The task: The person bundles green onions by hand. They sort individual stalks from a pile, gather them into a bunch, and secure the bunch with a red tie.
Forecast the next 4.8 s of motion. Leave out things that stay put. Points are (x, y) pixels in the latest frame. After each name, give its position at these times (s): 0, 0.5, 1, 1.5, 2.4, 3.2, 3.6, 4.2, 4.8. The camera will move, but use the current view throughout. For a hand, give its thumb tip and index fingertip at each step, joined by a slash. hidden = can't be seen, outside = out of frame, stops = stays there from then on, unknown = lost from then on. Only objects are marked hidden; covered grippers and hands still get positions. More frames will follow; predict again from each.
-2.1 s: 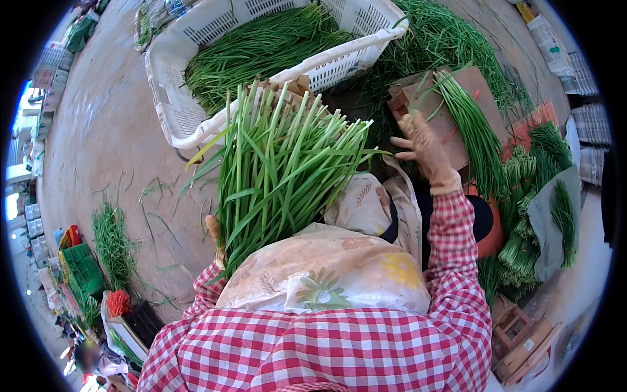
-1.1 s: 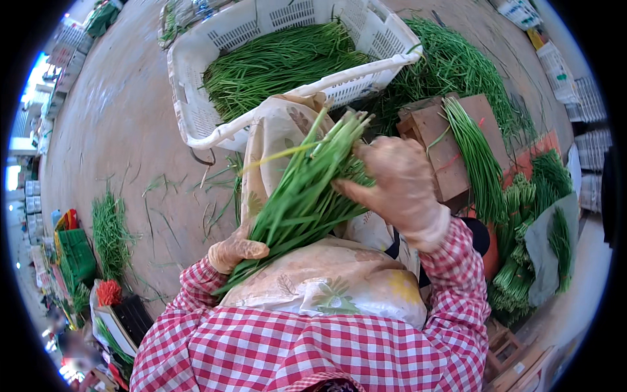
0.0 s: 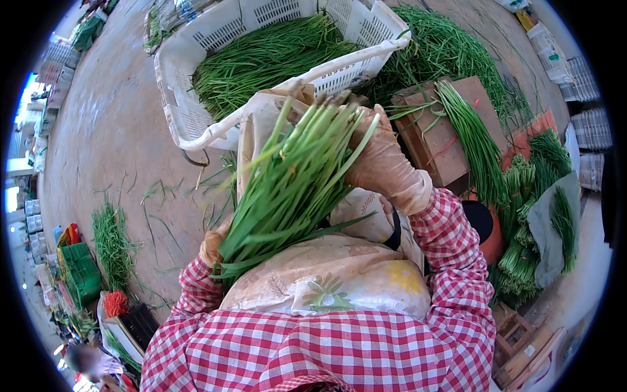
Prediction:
bunch of green onions: (291, 181) (285, 178) (297, 183) (285, 181) (297, 175) (287, 170) (284, 173) (280, 177) (272, 176)
left hand: (217, 222)/(248, 215) (201, 217)/(256, 187) (214, 220)/(261, 196) (209, 227)/(251, 200) (227, 246)/(270, 204) unknown
right hand: (331, 165)/(330, 119) (331, 152)/(317, 129) (365, 128)/(368, 117) (374, 149)/(385, 124) (343, 110)/(351, 113) (379, 128)/(327, 123) (421, 39)/(403, 58) (348, 166)/(348, 149) (402, 175)/(415, 155)

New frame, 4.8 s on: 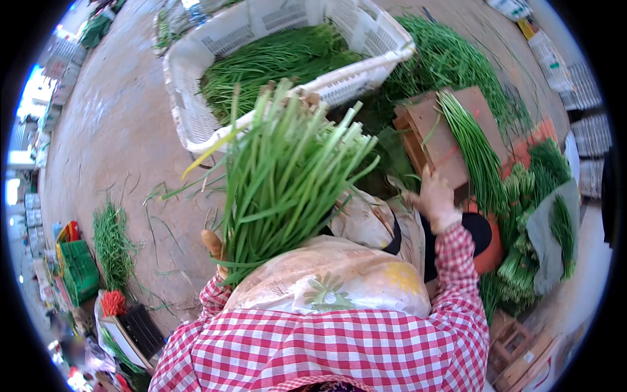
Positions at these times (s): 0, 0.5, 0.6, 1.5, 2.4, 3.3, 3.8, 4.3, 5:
bunch of green onions: (281, 181) (349, 166) (343, 177) (310, 179) (310, 184) (289, 193) (282, 179) (277, 177) (297, 183)
left hand: (211, 232)/(245, 196) (321, 243)/(331, 182) (284, 229)/(289, 158) (290, 235)/(296, 211) (266, 219)/(284, 204) (233, 213)/(249, 208) (234, 204)/(254, 199) (233, 210)/(253, 203) (245, 216)/(265, 210)
right hand: (405, 184)/(418, 166) (356, 150)/(326, 144) (357, 146)/(329, 140) (510, 185)/(498, 198) (393, 102)/(390, 88) (412, 140)/(415, 131) (368, 189)/(377, 148) (431, 147)/(417, 142) (394, 116)/(393, 89)

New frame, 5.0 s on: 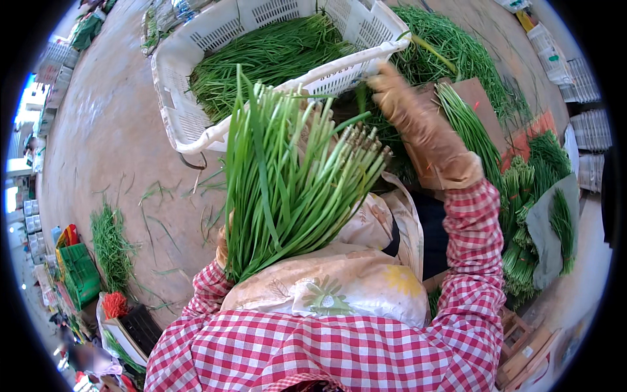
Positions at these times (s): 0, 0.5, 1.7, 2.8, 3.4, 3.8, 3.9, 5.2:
bunch of green onions: (286, 181) (290, 182) (291, 185) (286, 191) (295, 188) stops
left hand: (234, 219)/(254, 211) (240, 225)/(259, 216) (244, 205)/(271, 197) (253, 233)/(267, 200) (250, 240)/(264, 227) (266, 250)/(271, 228) (268, 254)/(270, 229) (255, 248)/(272, 224)
right hand: (384, 108)/(383, 79) (509, 58)/(475, 36) (316, 124)/(322, 105) (314, 151)/(314, 133) (395, 98)/(401, 75) (297, 151)/(285, 115) (292, 155)/(278, 121) (373, 88)/(373, 72)

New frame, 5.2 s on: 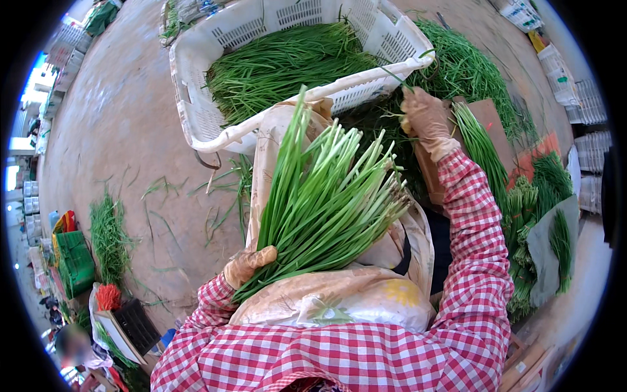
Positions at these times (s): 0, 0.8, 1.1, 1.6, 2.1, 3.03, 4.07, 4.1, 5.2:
bunch of green onions: (318, 201) (321, 200) (322, 199) (319, 193) (322, 197) (312, 178) (298, 185) (295, 184) (295, 178)
left hand: (273, 255)/(289, 232) (270, 252)/(284, 230) (259, 252)/(286, 226) (264, 219)/(284, 217) (268, 211)/(295, 201) (258, 204)/(291, 188) (239, 205)/(271, 194) (238, 205)/(268, 193) (245, 216)/(271, 198)
right hand: (398, 105)/(400, 90) (411, 79)/(402, 93) (387, 174)/(386, 168) (433, 167)/(427, 147) (373, 195)/(376, 176) (368, 187)/(369, 177) (384, 159)/(377, 157) (392, 153)/(385, 152) (431, 199)/(432, 191)

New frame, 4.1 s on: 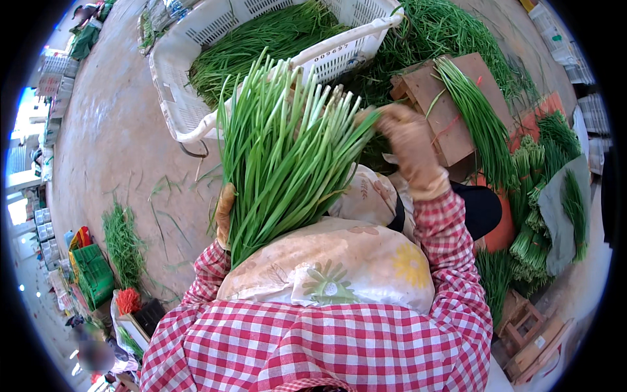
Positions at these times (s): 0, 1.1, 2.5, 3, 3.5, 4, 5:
bunch of green onions: (280, 160) (277, 153) (302, 160) (273, 161) (285, 154) (287, 155) (310, 163)
left hand: (225, 188)/(254, 172) (232, 197)/(256, 176) (271, 216)/(276, 192) (199, 196)/(245, 168) (219, 168)/(264, 148) (217, 188)/(256, 165) (275, 186)/(288, 178)
right hand: (378, 117)/(371, 117) (425, 163)/(425, 154) (350, 69)/(362, 59) (453, 90)/(464, 99) (317, 185)/(327, 147) (414, 144)/(407, 131) (407, 142)/(400, 126)

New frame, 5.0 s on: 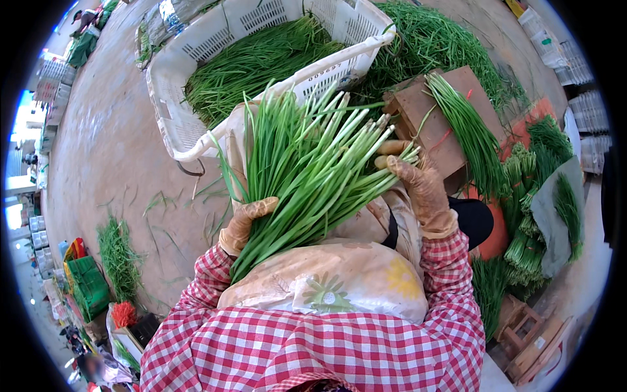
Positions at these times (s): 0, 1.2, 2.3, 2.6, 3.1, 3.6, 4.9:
bunch of green onions: (302, 181) (293, 183) (300, 176) (305, 172) (305, 182) (303, 178) (319, 175)
left hand: (269, 204)/(281, 196) (271, 215)/(279, 199) (292, 226)/(269, 174) (297, 228)/(290, 187) (281, 222)/(285, 208) (296, 230)/(288, 184) (300, 244)/(301, 214)
right hand: (393, 157)/(387, 142) (364, 184)/(366, 178) (373, 192)/(367, 175) (369, 193)/(362, 175) (377, 163)/(380, 162) (344, 168)/(351, 149) (424, 62)/(431, 58)

